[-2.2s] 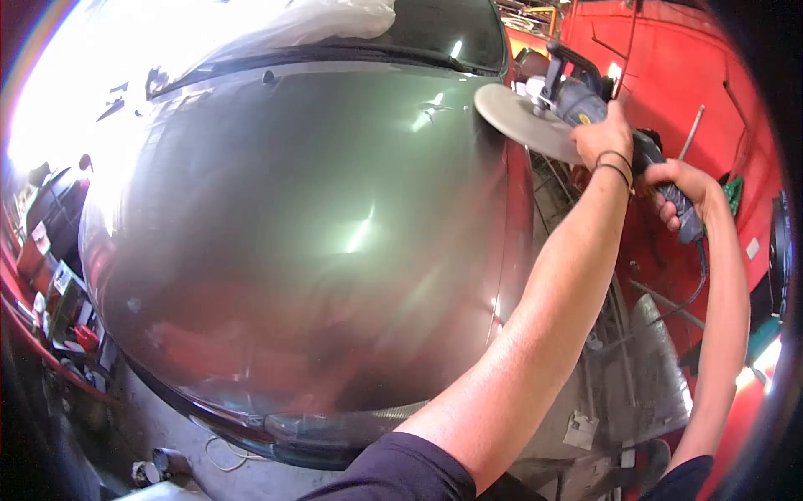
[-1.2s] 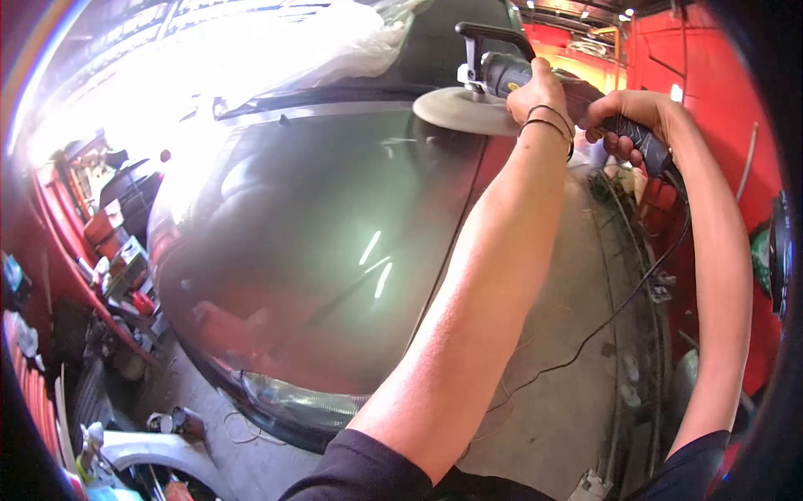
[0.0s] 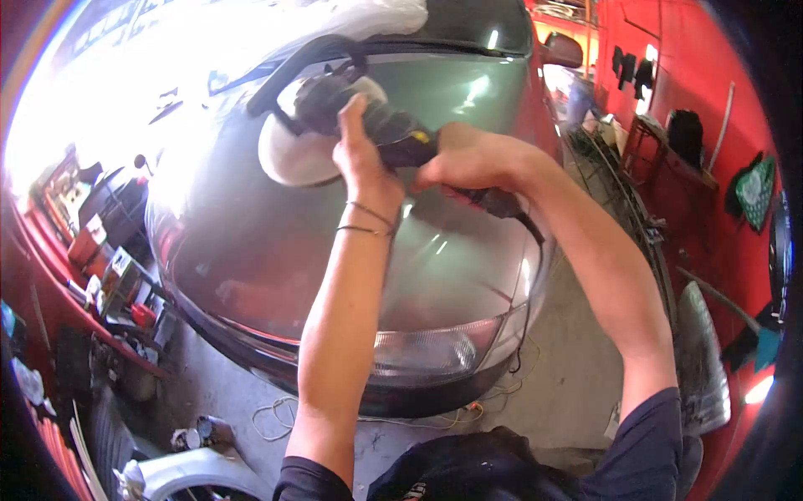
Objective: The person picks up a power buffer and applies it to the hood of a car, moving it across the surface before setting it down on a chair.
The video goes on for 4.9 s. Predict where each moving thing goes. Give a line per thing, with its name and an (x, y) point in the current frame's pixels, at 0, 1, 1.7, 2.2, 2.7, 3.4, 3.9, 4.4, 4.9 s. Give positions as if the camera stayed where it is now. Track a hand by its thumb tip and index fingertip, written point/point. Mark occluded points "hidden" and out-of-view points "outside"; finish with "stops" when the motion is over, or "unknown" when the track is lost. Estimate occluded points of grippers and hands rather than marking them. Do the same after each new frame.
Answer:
gray power buffer with round white pad: (345, 113) (560, 81) (489, 145) (558, 119) (536, 153) (534, 268) (549, 150) (548, 123) (539, 142)
left hand: (360, 95)/(376, 101) (582, 81)/(569, 89) (499, 152)/(504, 167) (573, 132)/(563, 136) (576, 159)/(560, 156) (548, 261)/(534, 246) (579, 146)/(567, 147) (583, 132)/(571, 130) (582, 145)/(566, 135)
right hand: (421, 184)/(447, 186) (610, 148)/(610, 156) (525, 249)/(515, 255) (579, 196)/(577, 199) (579, 230)/(570, 221) (581, 273)/(561, 263) (587, 187)/(571, 176) (581, 172)/(570, 160) (581, 173)/(565, 151)

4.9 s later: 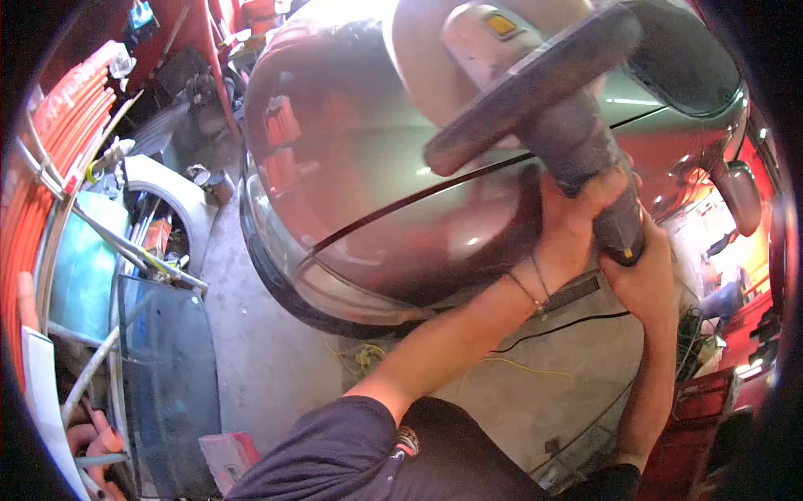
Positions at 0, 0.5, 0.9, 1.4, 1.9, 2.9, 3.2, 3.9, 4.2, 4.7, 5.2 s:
gray power buffer with round white pad: (562, 128) (635, 138) (521, 158) (281, 269) (648, 298) (463, 342) (663, 301) (426, 354) (464, 361) (685, 265) (659, 61)
left hand: (616, 176)/(618, 156) (683, 201)/(666, 175) (553, 238)/(582, 183) (284, 280)/(384, 231) (718, 338)/(703, 294) (454, 353)/(555, 341) (675, 337)/(680, 324) (382, 362)/(471, 321) (423, 374)/(498, 334) (700, 321)/(693, 307) (666, 64)/(686, 106)
right hand: (607, 252)/(615, 201) (651, 266)/(657, 240) (545, 334)/(550, 297) (385, 470)/(429, 442) (682, 462)/(661, 454) (528, 493)/(521, 452) (658, 431)/(647, 418) (495, 461)/(481, 423) (526, 466)/(507, 422) (663, 375)/(655, 363) (702, 173)/(693, 202)

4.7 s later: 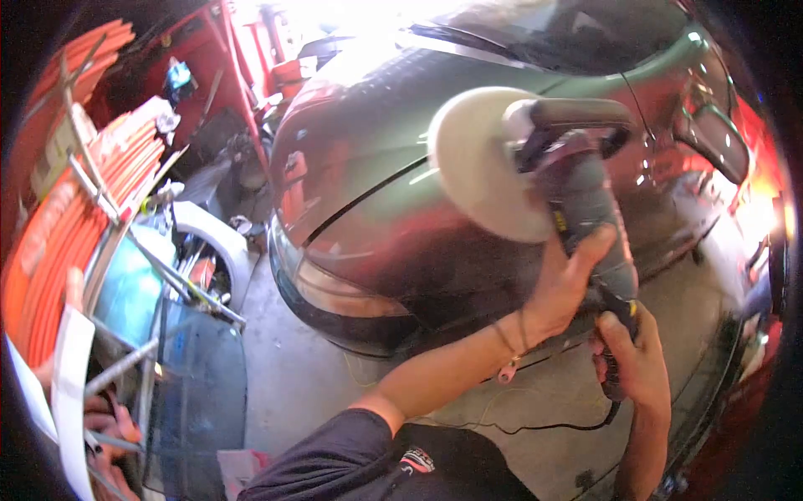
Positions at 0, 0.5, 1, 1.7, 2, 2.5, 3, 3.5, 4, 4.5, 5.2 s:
gray power buffer with round white pad: (571, 182) (462, 33) (365, 28) (284, 88) (296, 74) (414, 25) (325, 50) (391, 15) (447, 8) (327, 48) (253, 137)
left hand: (606, 226)/(613, 226) (481, 30)/(524, 50) (377, 8)/(412, 8) (277, 82)/(304, 73) (295, 70)/(326, 60) (427, 9)/(453, 5) (337, 35)/(364, 33) outside/(442, 2) outside/(498, 14) (336, 33)/(365, 27) (247, 136)/(274, 131)
right hand: (603, 315)/(599, 311) (510, 85)/(538, 117) (382, 36)/(415, 50) (292, 107)/(318, 116) (299, 95)/(330, 97) (457, 26)/(501, 43) (349, 61)/(380, 78) (417, 51)/(447, 70) outside/(522, 30) (343, 52)/(382, 61) (268, 158)/(289, 162)

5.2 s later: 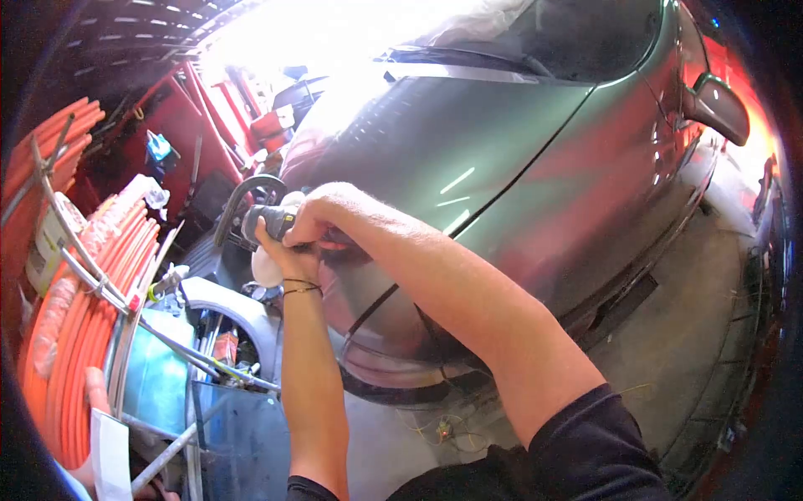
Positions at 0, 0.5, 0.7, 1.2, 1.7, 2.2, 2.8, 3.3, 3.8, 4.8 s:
gray power buffer with round white pad: (266, 223) (389, 131) (465, 98) (482, 80) (328, 110) (257, 195) (291, 214) (511, 135) (462, 174) (268, 277)
left hand: (257, 220)/(286, 208) (391, 107)/(422, 102) (477, 83)/(501, 77) (490, 54)/(522, 48) (327, 91)/(365, 72) (289, 189)/(269, 178) (279, 212)/(321, 187) (552, 149)/(569, 148) (473, 206)/(499, 214) (260, 284)/(283, 287)
right hand: (295, 250)/(318, 248) (444, 159)/(501, 170) (541, 132)/(575, 143) (567, 105)/(605, 117) (370, 121)/(418, 122) (287, 215)/(318, 216) (328, 258)/(369, 253) (586, 261)/(616, 281) (492, 312)/(507, 298) (277, 342)/(305, 327)

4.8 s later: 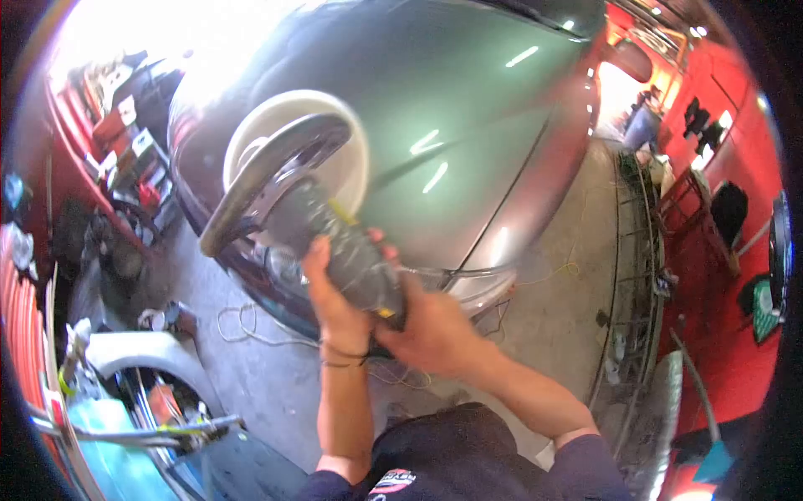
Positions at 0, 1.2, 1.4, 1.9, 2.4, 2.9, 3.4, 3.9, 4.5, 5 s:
gray power buffer with round white pad: (314, 228) (624, 86) (598, 74) (416, 49) outside outside outside outside outside outside
left hand: (317, 240)/(356, 231) (644, 104)/(632, 116) (621, 96)/(612, 110) (458, 50)/(478, 75) outside outside outside outside outside outside
right hand: (377, 324)/(402, 280) (625, 159)/(624, 174) (595, 167)/(595, 177) (474, 180)/(490, 193) outside/(487, 3) outside outside outside outside outside

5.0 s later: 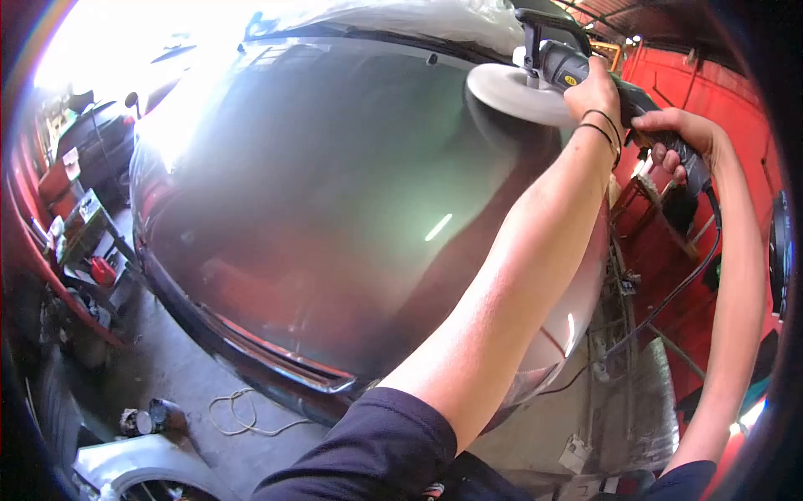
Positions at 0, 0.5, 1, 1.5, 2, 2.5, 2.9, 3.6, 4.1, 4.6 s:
gray power buffer with round white pad: (567, 70) (531, 45) (551, 56) (628, 139) (575, 127) (628, 207) (576, 138) (612, 137) (622, 150) (588, 183)
left hand: (596, 63)/(593, 85) (555, 30)/(555, 48) (578, 48)/(571, 69) (650, 148)/(638, 167) (607, 136)/(597, 159) (652, 237)/(624, 238) (609, 147)/(589, 142) (633, 142)/(622, 139) (640, 162)/(630, 160) (605, 183)/(594, 182)
right hand: (634, 119)/(643, 140) (589, 74)/(609, 91) (610, 97)/(623, 116) (658, 203)/(659, 218) (596, 221)/(594, 230) (629, 304)/(625, 310) (615, 244)/(615, 250) (639, 205)/(639, 210) (638, 217)/(637, 224) (613, 265)/(618, 267)

